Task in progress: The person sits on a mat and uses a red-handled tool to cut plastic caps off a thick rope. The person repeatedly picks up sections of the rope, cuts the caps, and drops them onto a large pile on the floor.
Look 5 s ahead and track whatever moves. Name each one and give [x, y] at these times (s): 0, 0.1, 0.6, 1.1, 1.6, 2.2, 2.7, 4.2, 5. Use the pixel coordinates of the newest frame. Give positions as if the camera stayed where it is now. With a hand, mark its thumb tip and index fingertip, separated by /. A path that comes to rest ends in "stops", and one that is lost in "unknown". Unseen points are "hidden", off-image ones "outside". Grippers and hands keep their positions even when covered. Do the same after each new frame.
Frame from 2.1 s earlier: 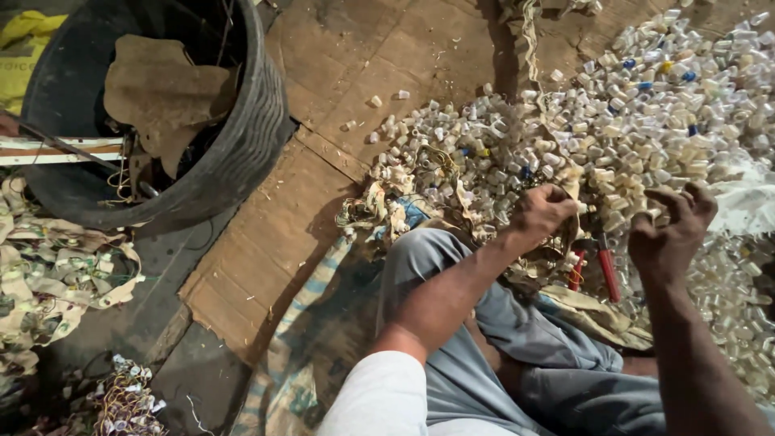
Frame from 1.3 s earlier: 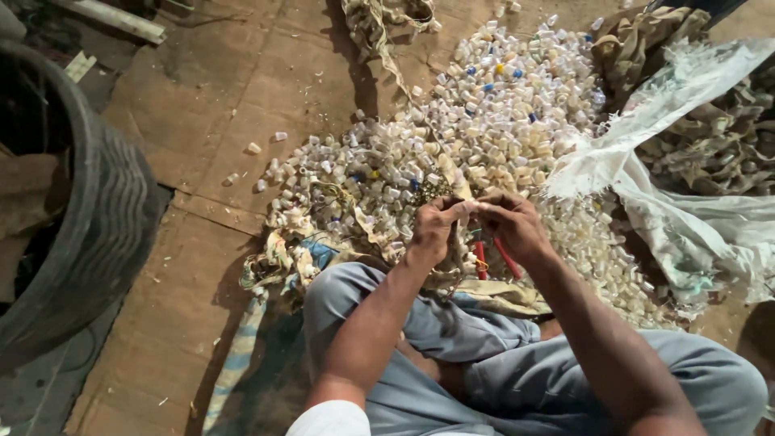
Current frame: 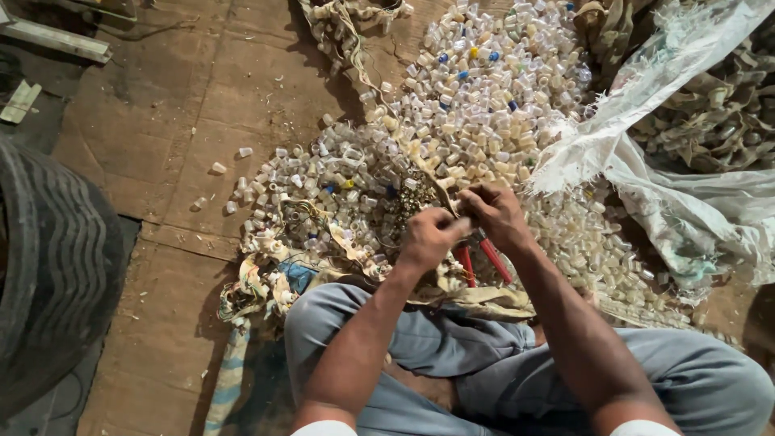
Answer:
left hand: [462, 224]/[449, 229] [453, 209]/[445, 216] [443, 202]/[441, 205] [447, 209]/[441, 211] [443, 202]/[441, 207] [442, 204]/[440, 207] [448, 214]/[446, 216] [441, 200]/[441, 201] [443, 201]/[446, 206]
right hand: [464, 194]/[459, 201] [464, 198]/[459, 202] [460, 209]/[459, 199] [497, 189]/[493, 181] [462, 203]/[456, 203] [457, 209]/[454, 200] [486, 192]/[484, 181] [461, 208]/[459, 201] [463, 205]/[458, 205]

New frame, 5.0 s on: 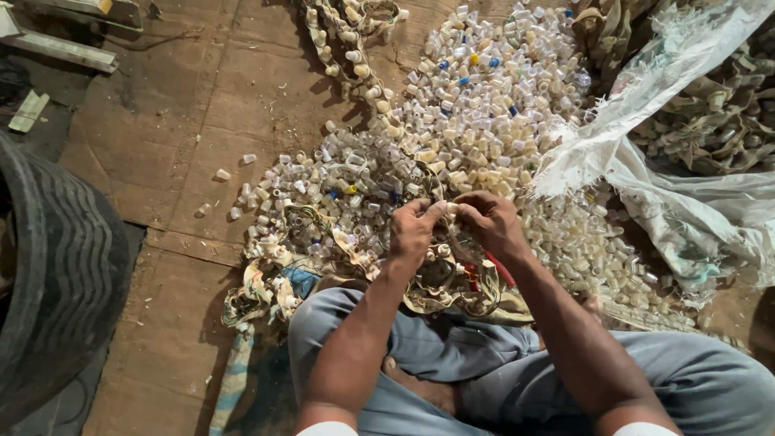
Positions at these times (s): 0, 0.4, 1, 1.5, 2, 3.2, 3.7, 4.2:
right hand: [462, 206]/[457, 206] [459, 208]/[457, 202] [461, 210]/[461, 196] [464, 197]/[459, 209] [461, 216]/[453, 205] [461, 201]/[458, 206] [457, 205]/[456, 196] [482, 199]/[483, 183]

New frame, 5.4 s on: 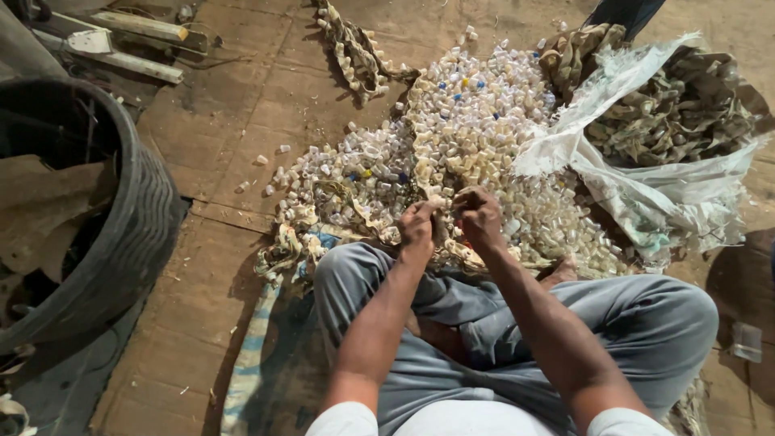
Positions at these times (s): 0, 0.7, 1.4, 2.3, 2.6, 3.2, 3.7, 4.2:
right hand: [463, 206]/[457, 199] [457, 204]/[454, 203] [455, 205]/[450, 197] [455, 236]/[448, 222] [466, 213]/[462, 201] [453, 195]/[452, 196] [458, 195]/[454, 195] [475, 187]/[467, 182]

